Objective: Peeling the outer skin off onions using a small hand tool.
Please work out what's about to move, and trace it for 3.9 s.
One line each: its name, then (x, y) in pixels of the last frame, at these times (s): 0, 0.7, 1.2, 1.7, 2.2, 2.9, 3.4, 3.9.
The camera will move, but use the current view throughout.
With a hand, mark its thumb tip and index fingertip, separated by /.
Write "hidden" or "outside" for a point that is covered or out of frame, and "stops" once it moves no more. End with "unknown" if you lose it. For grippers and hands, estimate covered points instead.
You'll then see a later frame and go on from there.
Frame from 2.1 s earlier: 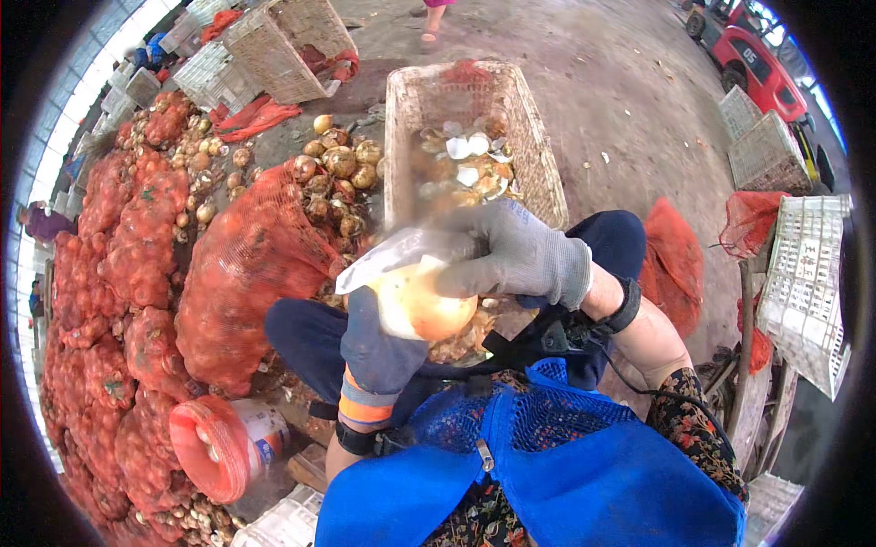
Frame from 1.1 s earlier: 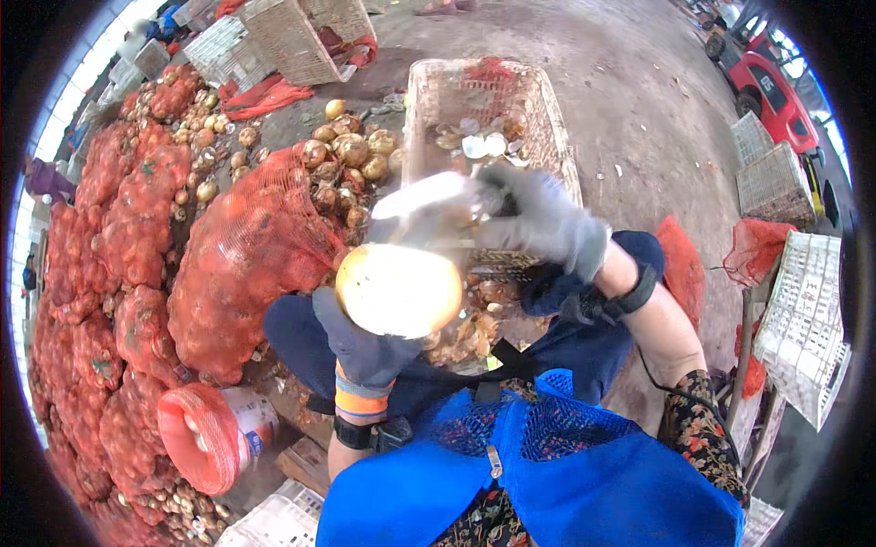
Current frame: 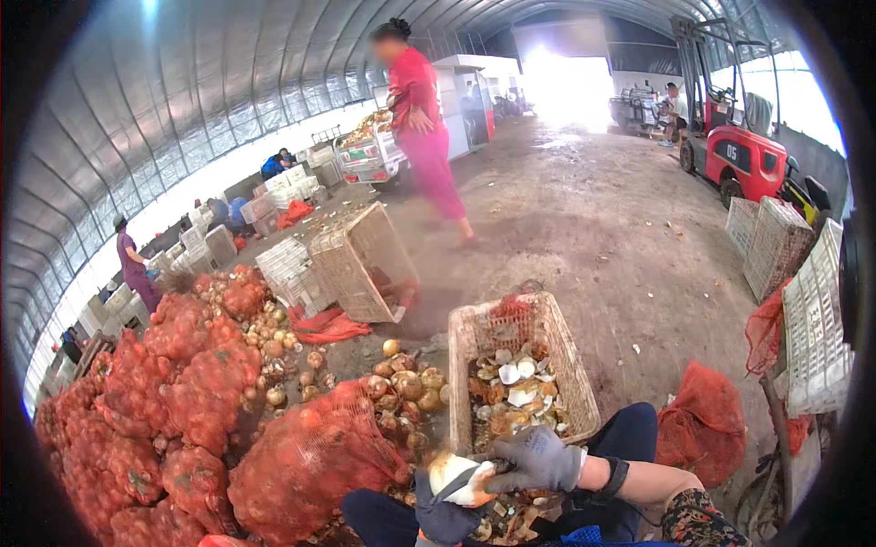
partly peeled onion: (460, 480) (432, 461) (452, 468) (451, 464) (427, 470) (445, 477) (439, 474) (454, 474)
small curved knife: (465, 479) (483, 527) (453, 434) (450, 475) (497, 401) (448, 465) (441, 478) (460, 486)
left hand: (438, 473)/(465, 456) (379, 463)/(423, 438) (409, 469)/(427, 437) (396, 466)/(441, 440) (376, 467)/(424, 439) (390, 474)/(443, 449) (398, 473)/(436, 455) (418, 473)/(448, 457)
right hand: (488, 487)/(491, 459) (516, 514)/(514, 483) (482, 462)/(486, 427) (483, 477)/(493, 456) (517, 420)/(533, 390) (467, 486)/(474, 450) (466, 489)/(483, 458) (479, 496)/(497, 468)

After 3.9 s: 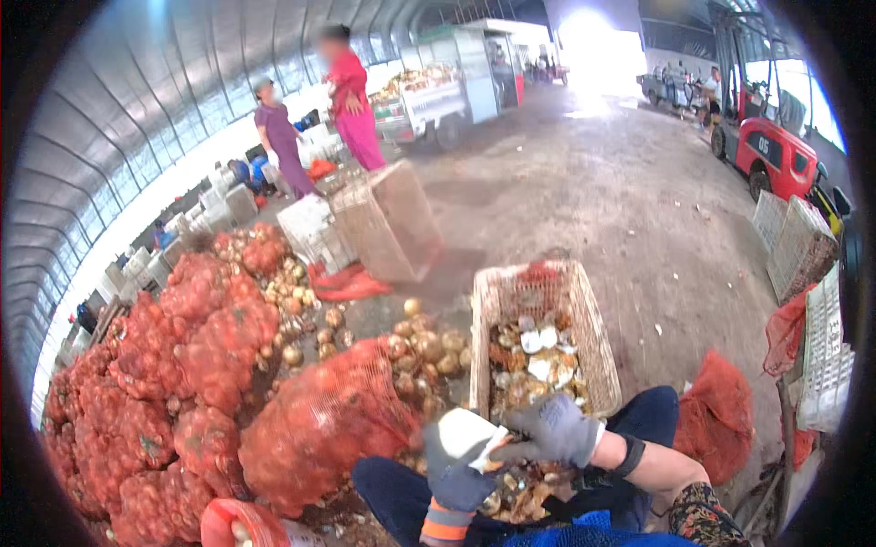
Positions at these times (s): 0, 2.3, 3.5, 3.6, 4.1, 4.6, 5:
partly peeled onion: (469, 436) (458, 420) (480, 403) (480, 412) (489, 440) (485, 435) (461, 422)
small curved knife: (476, 450) (483, 432) (501, 368) (505, 367) (488, 421) (477, 426) (486, 502)
left hand: (433, 433)/(465, 417) (411, 415)/(449, 399) (441, 405)/(460, 374) (432, 408)/(458, 369) (452, 434)/(475, 388) (441, 427)/(473, 397) (413, 420)/(453, 399)
right hand: (495, 462)/(516, 434) (490, 446)/(505, 418) (530, 395)/(516, 378) (531, 389)/(529, 364) (511, 447)/(513, 400) (504, 447)/(522, 423) (518, 493)/(528, 455)

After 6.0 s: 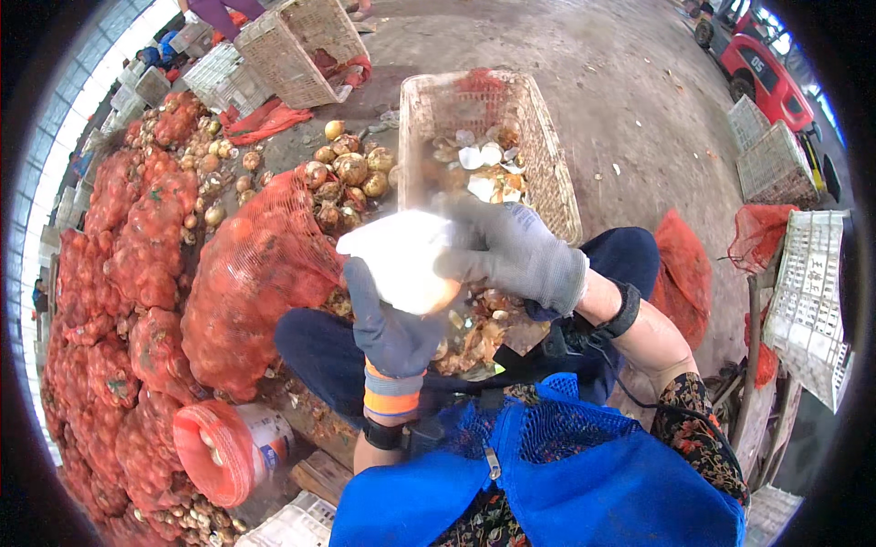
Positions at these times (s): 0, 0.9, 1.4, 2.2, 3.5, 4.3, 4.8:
partly peeled onion: (408, 264) (350, 263) (400, 264) (431, 273) (392, 253) (405, 269) (403, 263)
small curved knife: (400, 232) (488, 153) (445, 231) (431, 234) (420, 196) (399, 233) (396, 240)
left hand: (344, 269)/(396, 231) (300, 269)/(340, 233) (357, 266)/(372, 216) (382, 260)/(427, 232) (301, 258)/(379, 207) (332, 275)/(396, 222) (337, 272)/(391, 225)
right hand: (434, 270)/(455, 236) (495, 194)/(518, 161) (445, 268)/(433, 249) (455, 275)/(457, 233) (454, 245)/(460, 190) (431, 274)/(446, 236) (425, 272)/(453, 247)

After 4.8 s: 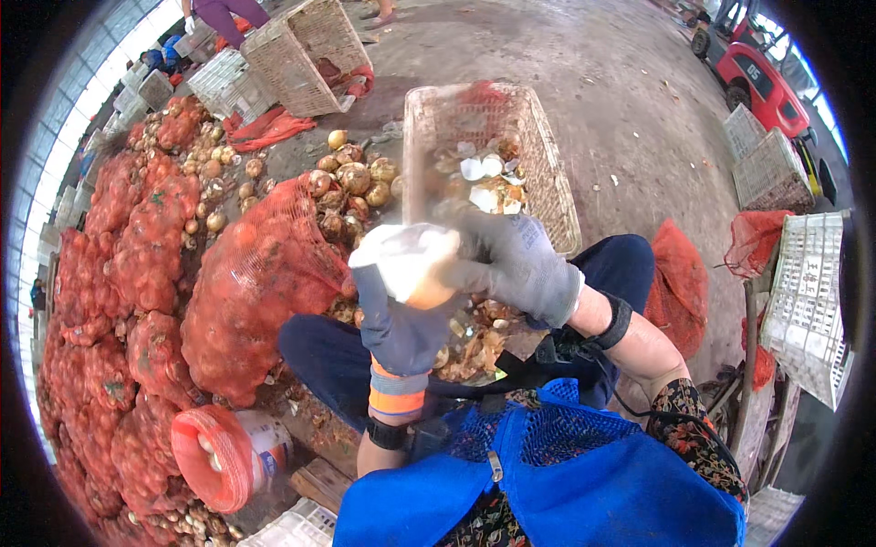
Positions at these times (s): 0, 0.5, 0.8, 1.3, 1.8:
partly peeled onion: (411, 267) (363, 263) (365, 260) (409, 277) (425, 278)
small curved knife: (404, 245) (492, 234) (463, 173) (438, 222) (430, 252)
left hand: (347, 275)/(399, 231) (302, 272)/(364, 227) (297, 269)/(358, 210) (378, 287)/(374, 211) (382, 265)/(397, 218)
right hand: (433, 276)/(459, 253) (506, 255)/(509, 202) (494, 220)/(509, 189) (460, 280)/(460, 249) (456, 288)/(463, 252)

